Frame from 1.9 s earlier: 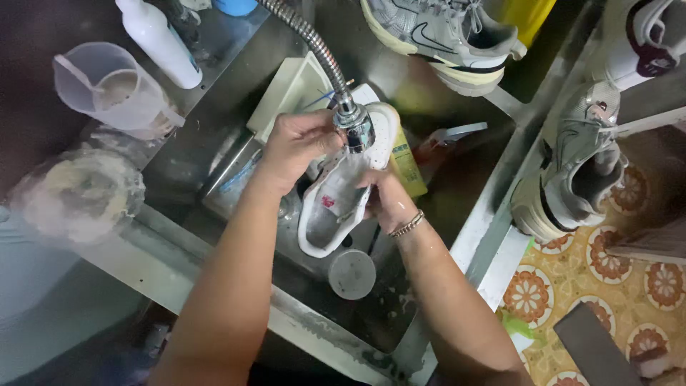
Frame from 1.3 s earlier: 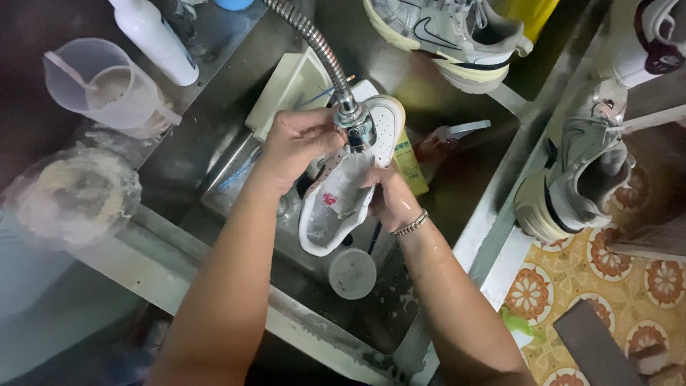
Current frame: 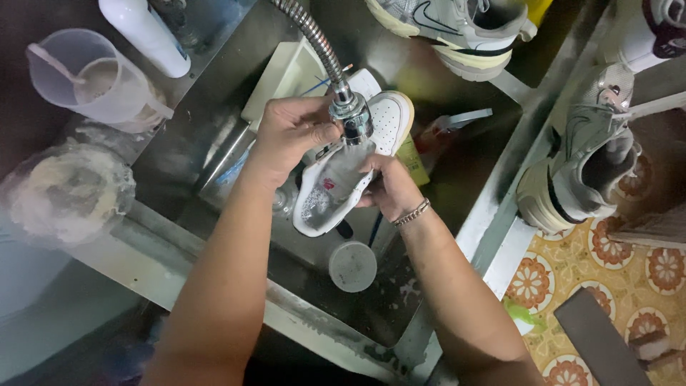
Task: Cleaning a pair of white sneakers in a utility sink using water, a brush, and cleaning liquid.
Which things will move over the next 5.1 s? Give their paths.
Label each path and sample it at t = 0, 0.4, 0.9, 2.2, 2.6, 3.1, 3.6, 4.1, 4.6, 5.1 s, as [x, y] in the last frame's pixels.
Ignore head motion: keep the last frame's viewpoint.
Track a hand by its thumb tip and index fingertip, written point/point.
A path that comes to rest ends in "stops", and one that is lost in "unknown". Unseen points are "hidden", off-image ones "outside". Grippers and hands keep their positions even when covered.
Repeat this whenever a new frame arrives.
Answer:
white sneaker with maroon swoosh: [352, 167] [356, 164] [356, 162] [355, 131] [360, 131] [364, 136] [369, 136] [376, 146] stops
flexible chrome faucet sprayer: [352, 115] [350, 115] [352, 115] [332, 133] stops
left hand: [340, 134]/[344, 103] [342, 133]/[344, 112] [337, 128]/[343, 102] [308, 157]/[283, 111] [316, 173]/[291, 150] [300, 144]/[289, 154] [348, 165]/[299, 138] [306, 150]/[301, 143] [302, 139]/[304, 142] [328, 146]/[319, 146]
right hand: [364, 165]/[354, 165] [367, 163]/[355, 165] [369, 166]/[360, 165] [359, 146]/[342, 138] [364, 148]/[359, 137] [368, 148]/[360, 151] [369, 152]/[370, 152] [376, 158]/[368, 155] [381, 155]/[364, 144] [375, 157]/[373, 154]

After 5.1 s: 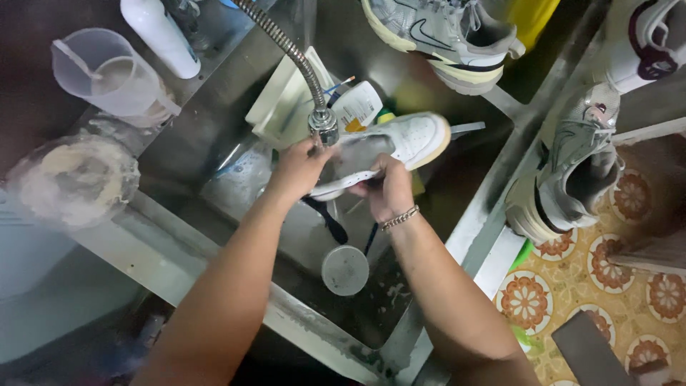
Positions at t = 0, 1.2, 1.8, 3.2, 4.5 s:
white sneaker with maroon swoosh: [375, 152] [399, 137] [412, 134] [396, 141] [343, 189]
flexible chrome faucet sprayer: [324, 125] [324, 125] [324, 125] [349, 116] [343, 113]
left hand: [333, 149]/[324, 150] [329, 157]/[318, 154] [324, 143]/[333, 161] [319, 102]/[357, 92] [332, 125]/[342, 99]
right hand: [377, 162]/[375, 159] [395, 159]/[400, 148] [404, 156]/[419, 138] [399, 149]/[433, 123] [357, 182]/[367, 137]

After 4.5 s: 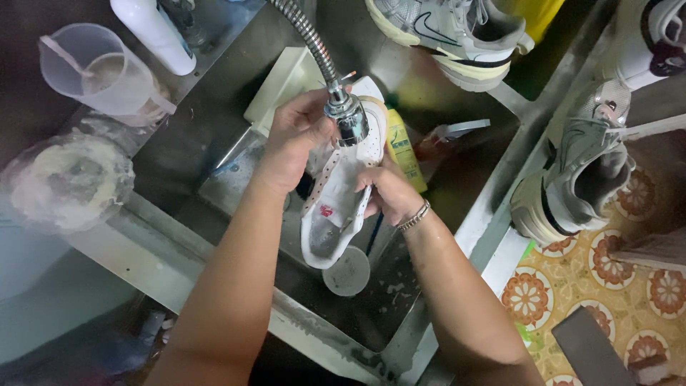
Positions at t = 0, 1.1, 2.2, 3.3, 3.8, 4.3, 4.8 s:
white sneaker with maroon swoosh: [343, 188] [351, 178] [352, 174] [364, 161] [374, 151] [406, 136] [444, 144]
flexible chrome faucet sprayer: [346, 116] [345, 118] [346, 118] [349, 115] [348, 117] [342, 125] [336, 126]
left hand: [332, 124]/[343, 95] [329, 126]/[335, 109] [333, 125]/[336, 105] [334, 122]/[340, 102] [333, 123]/[339, 104] [311, 108]/[329, 114] [305, 96]/[292, 83]
right hand: [358, 181]/[367, 133] [365, 177]/[363, 152] [370, 177]/[363, 158] [382, 149]/[368, 152] [396, 141]/[378, 143] [428, 153]/[428, 154] [439, 161]/[467, 136]

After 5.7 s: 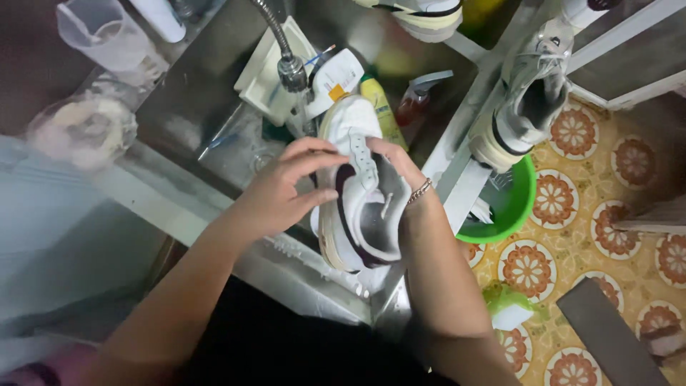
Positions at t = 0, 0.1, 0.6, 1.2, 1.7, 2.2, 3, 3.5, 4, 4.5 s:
white sneaker with maroon swoosh: [357, 184] [358, 201] [349, 184] [373, 203] [393, 231] [377, 254] [331, 163] [232, 144] [259, 133] [278, 123]
white and black scrub brush: [315, 135] [315, 135] [315, 135] [315, 135] [315, 135] [315, 135] [315, 135] [315, 135] [317, 147] [253, 198]
left hand: [334, 198]/[346, 161] [335, 223]/[352, 179] [275, 225]/[295, 213] [290, 163]/[324, 165] [300, 137]/[341, 162] [279, 172]/[315, 175] [300, 229]/[302, 146] [259, 201]/[252, 179] [246, 190]/[256, 160] [252, 166]/[257, 144]
right hand: [365, 142]/[350, 146] [360, 155]/[344, 157] [371, 160]/[345, 155] [501, 262]/[440, 213] [471, 283]/[401, 266] [475, 316]/[396, 290] [342, 213]/[319, 152] [347, 152]/[359, 160] [356, 168]/[365, 162] [339, 214]/[337, 208]

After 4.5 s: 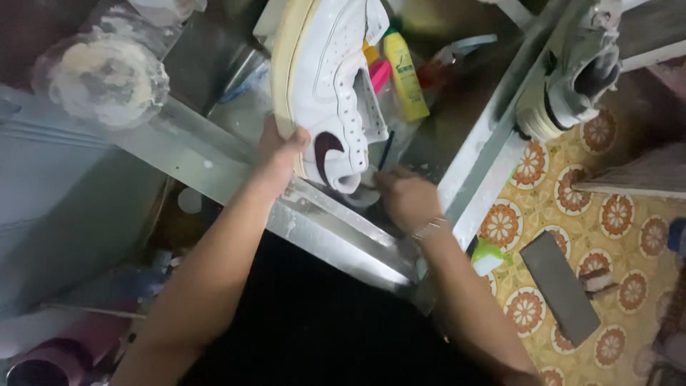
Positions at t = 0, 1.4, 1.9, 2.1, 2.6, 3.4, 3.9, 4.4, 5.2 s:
white sneaker with maroon swoosh: [327, 86] [366, 123] [381, 133] [383, 134] [398, 142] [386, 135] [407, 152] [400, 151] [402, 137]
white and black scrub brush: [370, 177] [429, 191] [417, 224] hidden hidden hidden hidden hidden hidden
left hand: [303, 133]/[295, 107] [361, 123]/[352, 123] [369, 138]/[358, 134] [368, 131]/[363, 129] [389, 166]/[375, 135] [379, 154]/[376, 134] [394, 165]/[390, 142] [384, 161]/[386, 138] [384, 142]/[379, 134]
right hand: [380, 188]/[376, 181] [395, 177]/[400, 168] [391, 201]/[390, 188] [371, 209]/[373, 202] [371, 202]/[371, 198] [382, 208]/[386, 206] [381, 221]/[382, 216] [382, 220]/[387, 221] [385, 216]/[391, 208]

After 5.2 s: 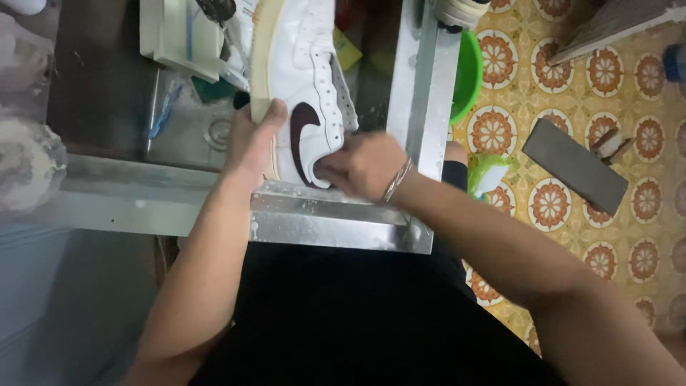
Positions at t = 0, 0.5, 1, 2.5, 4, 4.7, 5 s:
white sneaker with maroon swoosh: [300, 91] [300, 80] [290, 86] hidden [107, 174] [130, 158] [127, 153]
white sneaker with maroon swoosh: hidden hidden hidden outside [197, 94] [234, 98] [236, 102]
white and black scrub brush: hidden [331, 161] [342, 117] outside [293, 57] [274, 59] [254, 73]
right hand: [324, 175]/[325, 165] [333, 158]/[352, 148] [347, 129]/[348, 115] outside [283, 92]/[293, 75] [273, 99]/[269, 78] [277, 89]/[275, 91]

